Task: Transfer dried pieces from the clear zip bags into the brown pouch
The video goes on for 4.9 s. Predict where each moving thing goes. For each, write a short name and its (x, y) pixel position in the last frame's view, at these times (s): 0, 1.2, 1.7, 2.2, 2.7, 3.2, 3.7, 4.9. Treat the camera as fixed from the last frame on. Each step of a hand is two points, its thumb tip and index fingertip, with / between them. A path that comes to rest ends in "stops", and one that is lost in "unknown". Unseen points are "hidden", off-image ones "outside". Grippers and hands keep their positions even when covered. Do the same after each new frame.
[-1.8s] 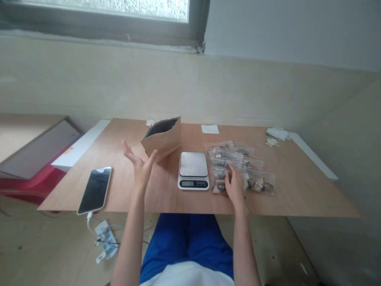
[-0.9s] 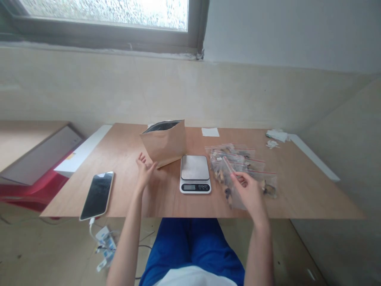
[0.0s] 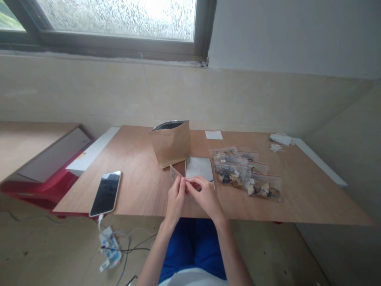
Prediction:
clear zip bag: (183, 183) (185, 186) (193, 182) (182, 182) (180, 172) stops
handful of dark and tan dried pieces: hidden hidden (194, 182) (182, 179) (179, 172) (178, 172) (178, 176) (179, 176)
left hand: (185, 179)/(188, 182) (185, 181)/(185, 190) (175, 183)/(173, 195) (175, 174)/(185, 172) (170, 168)/(176, 163) (171, 170)/(177, 165) stops
right hand: (187, 182)/(182, 183) (188, 181)/(187, 188) (213, 172)/(214, 179) (195, 176)/(197, 174) (178, 175)/(176, 159) (175, 175)/(173, 159) (175, 175)/(173, 167) (174, 178)/(173, 167)

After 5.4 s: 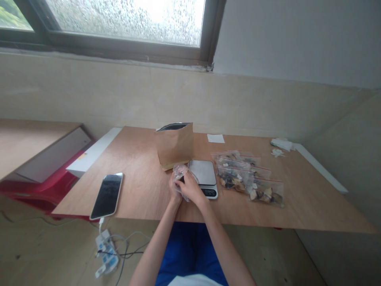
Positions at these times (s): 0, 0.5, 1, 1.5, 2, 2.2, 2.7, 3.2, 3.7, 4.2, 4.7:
clear zip bag: (181, 177) (177, 174) (178, 174) (178, 174) (178, 173) (178, 173) (176, 175) (183, 167) (187, 169) (186, 169) (180, 168)
handful of dark and tan dried pieces: (181, 179) (180, 176) (186, 123) (180, 126) hidden hidden hidden hidden hidden hidden hidden
left hand: (177, 175)/(179, 172) (171, 173)/(176, 169) (171, 174)/(175, 169) (171, 174)/(175, 170) (171, 175)/(175, 170) (171, 174)/(175, 170) (169, 175)/(173, 170) (175, 175)/(178, 170) (182, 175)/(180, 169) (184, 176)/(184, 170) (177, 174)/(178, 170)
right hand: (177, 181)/(175, 172) (179, 176)/(172, 172) (181, 124)/(179, 119) (180, 127)/(173, 126) (177, 135)/(174, 130) (178, 138)/(175, 136) (176, 171)/(170, 176) (181, 158)/(178, 159) (180, 174)/(178, 170) (184, 174)/(179, 172) (183, 168)/(180, 165)

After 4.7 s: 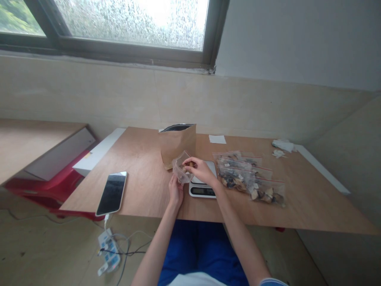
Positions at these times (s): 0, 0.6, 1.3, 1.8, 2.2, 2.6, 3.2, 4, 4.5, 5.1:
clear zip bag: (182, 168) (182, 167) (183, 167) (183, 168) (183, 168) (186, 171) (194, 171) (196, 172) (191, 171) (171, 177)
handful of tan dried pieces: (190, 165) (185, 120) (178, 127) hidden hidden hidden hidden hidden hidden hidden
few dark dried pieces: hidden hidden hidden hidden hidden hidden (192, 176) (194, 173) (193, 174) (199, 155)
left hand: (179, 173)/(181, 169) (177, 174)/(180, 170) (177, 174)/(180, 170) (177, 174)/(179, 170) (178, 179)/(178, 171) (182, 181)/(181, 171) (183, 179)/(182, 178) (184, 178)/(185, 177) (177, 175)/(177, 178) (159, 183)/(158, 187)
right hand: (186, 167)/(183, 165) (182, 120)/(179, 118) (177, 127)/(173, 127) (173, 133)/(173, 128) (187, 137)/(183, 138) (188, 174)/(185, 176) (185, 178)/(186, 172) (188, 173)/(185, 170) (189, 172)/(186, 170) (198, 153)/(196, 152)

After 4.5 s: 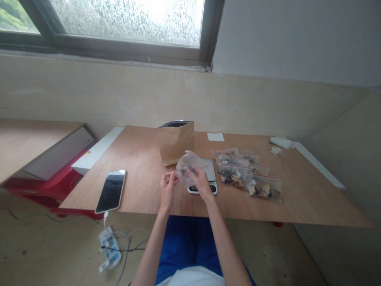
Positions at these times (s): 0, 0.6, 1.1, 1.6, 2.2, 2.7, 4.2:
clear zip bag: (189, 168) (169, 175) (172, 175) (173, 176) (172, 175) (174, 180) (172, 179)
few dark dried pieces: (190, 171) (196, 152) (171, 120) (173, 123) hidden hidden hidden
left hand: (174, 172)/(175, 175) (157, 181)/(157, 184) (160, 181)/(159, 184) (161, 181)/(160, 184) (160, 181)/(159, 184) (161, 184)/(160, 187) (172, 176)/(173, 168)
right hand: (187, 169)/(184, 167) (196, 150)/(194, 150) (169, 119)/(166, 121) (172, 123)/(168, 125) (176, 120)/(174, 123) (187, 164)/(187, 168) (236, 168)/(234, 167)

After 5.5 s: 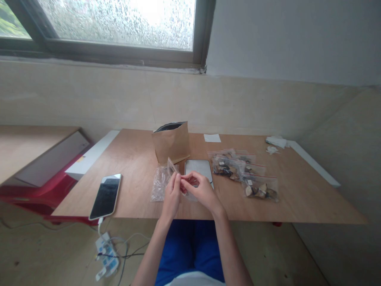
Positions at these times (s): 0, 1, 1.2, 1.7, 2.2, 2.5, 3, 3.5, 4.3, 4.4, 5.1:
clear zip bag: (180, 178) (186, 172) (178, 179) (175, 179) (180, 181) (179, 181) (171, 178) (167, 174) stops
handful of dark and tan dried pieces: hidden (189, 171) (179, 178) (175, 183) (179, 181) (179, 179) (180, 170) (184, 144) (166, 121) (167, 120) (165, 125)
left hand: (182, 174)/(182, 183) (165, 177)/(173, 184) (171, 177)/(184, 174) (162, 178)/(173, 170) (171, 177)/(175, 171) (170, 177)/(176, 175) (163, 174)/(171, 170) stops
right hand: (182, 179)/(181, 182) (204, 166)/(205, 171) (196, 168)/(197, 172) (185, 177)/(179, 174) (175, 180)/(172, 172) (171, 185)/(171, 172) (177, 174)/(178, 165) (181, 146)/(185, 139) (167, 123)/(162, 116) (168, 121)/(164, 114) (167, 126)/(160, 122)

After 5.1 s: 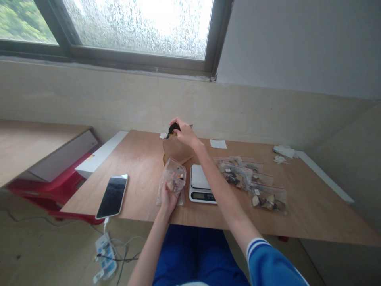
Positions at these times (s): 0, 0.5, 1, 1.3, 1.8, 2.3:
brown paper pouch: (177, 147) (177, 147) (177, 148) (178, 152) (180, 155) (180, 155)
handful of dark and tan dried pieces: (174, 129) (175, 120) (176, 127) (183, 137) (187, 149) hidden
right hand: (177, 130)/(170, 125) (177, 121)/(172, 115) (177, 130)/(172, 124) (183, 138)/(178, 136) (185, 152)/(180, 148) (184, 156)/(184, 156)

